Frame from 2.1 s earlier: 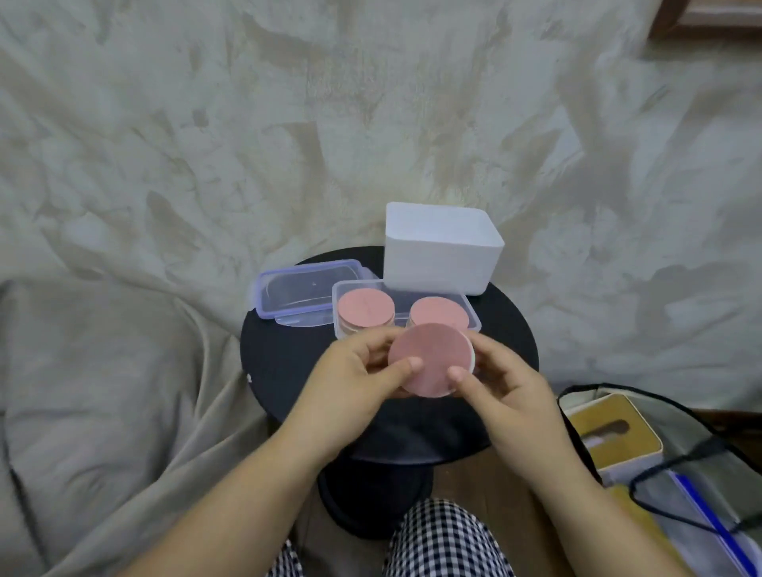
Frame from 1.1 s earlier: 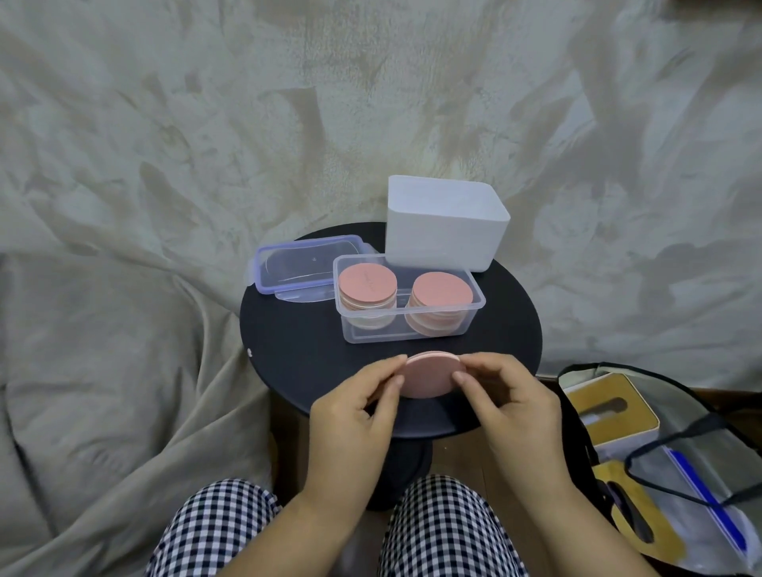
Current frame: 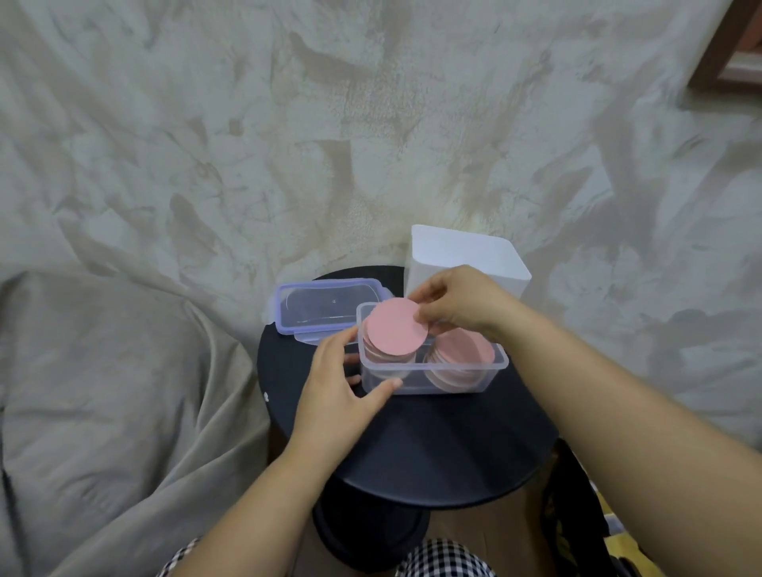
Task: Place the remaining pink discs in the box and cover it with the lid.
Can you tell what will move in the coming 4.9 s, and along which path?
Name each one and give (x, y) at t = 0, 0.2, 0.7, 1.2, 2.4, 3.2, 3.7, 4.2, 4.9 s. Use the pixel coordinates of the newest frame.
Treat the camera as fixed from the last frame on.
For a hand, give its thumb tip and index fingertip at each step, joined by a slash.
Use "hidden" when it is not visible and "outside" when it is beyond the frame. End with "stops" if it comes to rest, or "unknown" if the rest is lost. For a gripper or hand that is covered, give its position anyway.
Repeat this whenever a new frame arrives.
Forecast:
clear lid with purple rim: (330, 305) (330, 305) (330, 305) (330, 305) (295, 325) (294, 329) (282, 275) (439, 296) (429, 323)
left hand: (401, 380)/(372, 324) (396, 378)/(370, 326) (394, 377)/(367, 323) (390, 378)/(365, 322) (280, 353)/(265, 330) (288, 352)/(237, 335) (221, 297)/(221, 297) (375, 279)/(382, 281) (373, 295)/(368, 303)
right hand: (424, 319)/(410, 309) (418, 321)/(403, 313) (394, 324)/(404, 303) (382, 354)/(402, 316) (445, 377)/(441, 359) (444, 376)/(439, 359) (446, 371)/(438, 342) (527, 294)/(512, 288) (494, 322)/(500, 312)

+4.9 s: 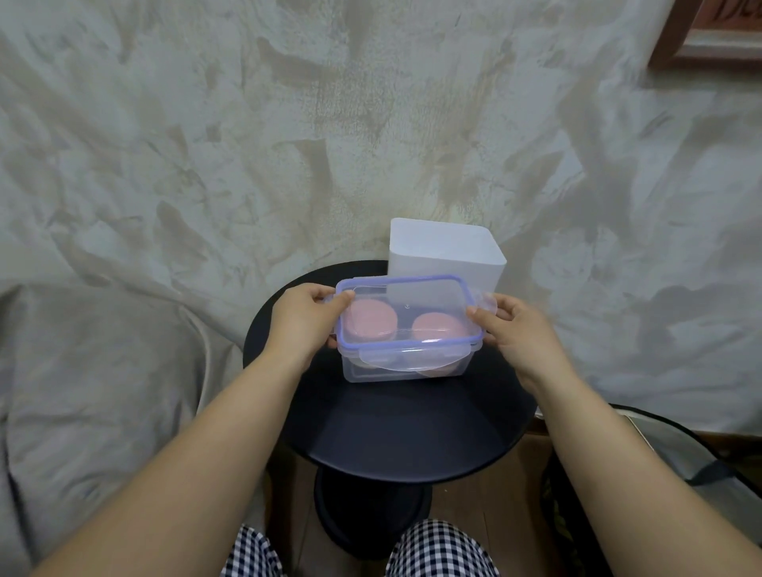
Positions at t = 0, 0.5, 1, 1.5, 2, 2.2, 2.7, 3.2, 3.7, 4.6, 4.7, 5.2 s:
clear lid with purple rim: (408, 312) (407, 317) (407, 319) (406, 323) (404, 328) (403, 328) (403, 328) (405, 326) (404, 328) (406, 347) stops
clear plastic box: (407, 345) (407, 345) (407, 345) (407, 345) (407, 345) (407, 345) (407, 345) (407, 345) (407, 345) (407, 371) stops
left hand: (349, 287)/(346, 296) (349, 292)/(345, 296) (352, 295)/(343, 293) (346, 297)/(341, 296) (344, 325)/(346, 328) (340, 327)/(337, 321) (340, 326)/(335, 301) (363, 335)/(339, 291) (379, 371)/(352, 320) (384, 394)/(354, 342) stops
right hand: (467, 306)/(472, 297) (464, 311)/(478, 292) (466, 316)/(481, 297) (467, 322)/(480, 302) (468, 330)/(468, 319) (467, 333)/(470, 318) (465, 334)/(465, 312) (432, 371)/(442, 318) (434, 377)/(462, 311) (391, 340)/(388, 300) (391, 339)/(388, 300) (397, 331)/(393, 296)

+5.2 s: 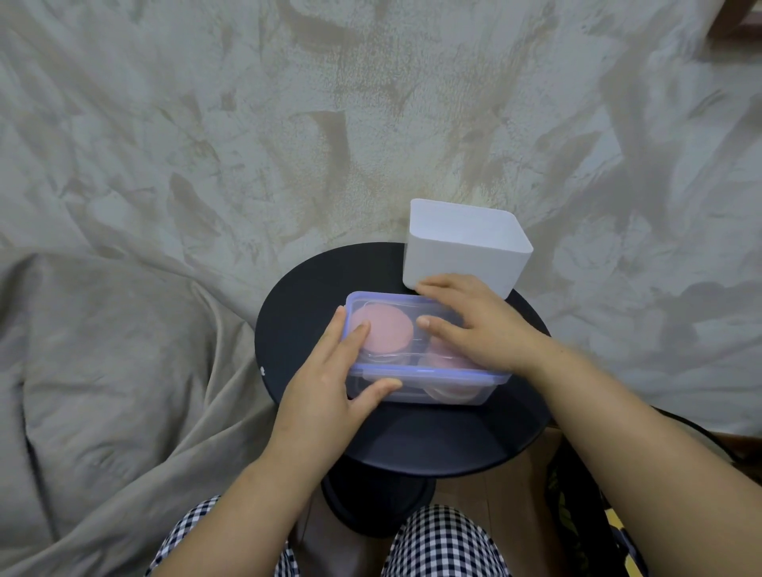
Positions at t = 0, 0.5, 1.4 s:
pink disc: (383, 327) (383, 327) (427, 271)
clear lid with purple rim: (426, 333) (438, 317) (445, 279)
clear plastic box: (426, 358) (437, 341) (444, 300)
left hand: (399, 382)/(368, 322) (409, 357)/(378, 297) (423, 310)/(392, 260)
right hand: (415, 317)/(411, 281) (474, 364)/(500, 310) (478, 318)/(501, 280)

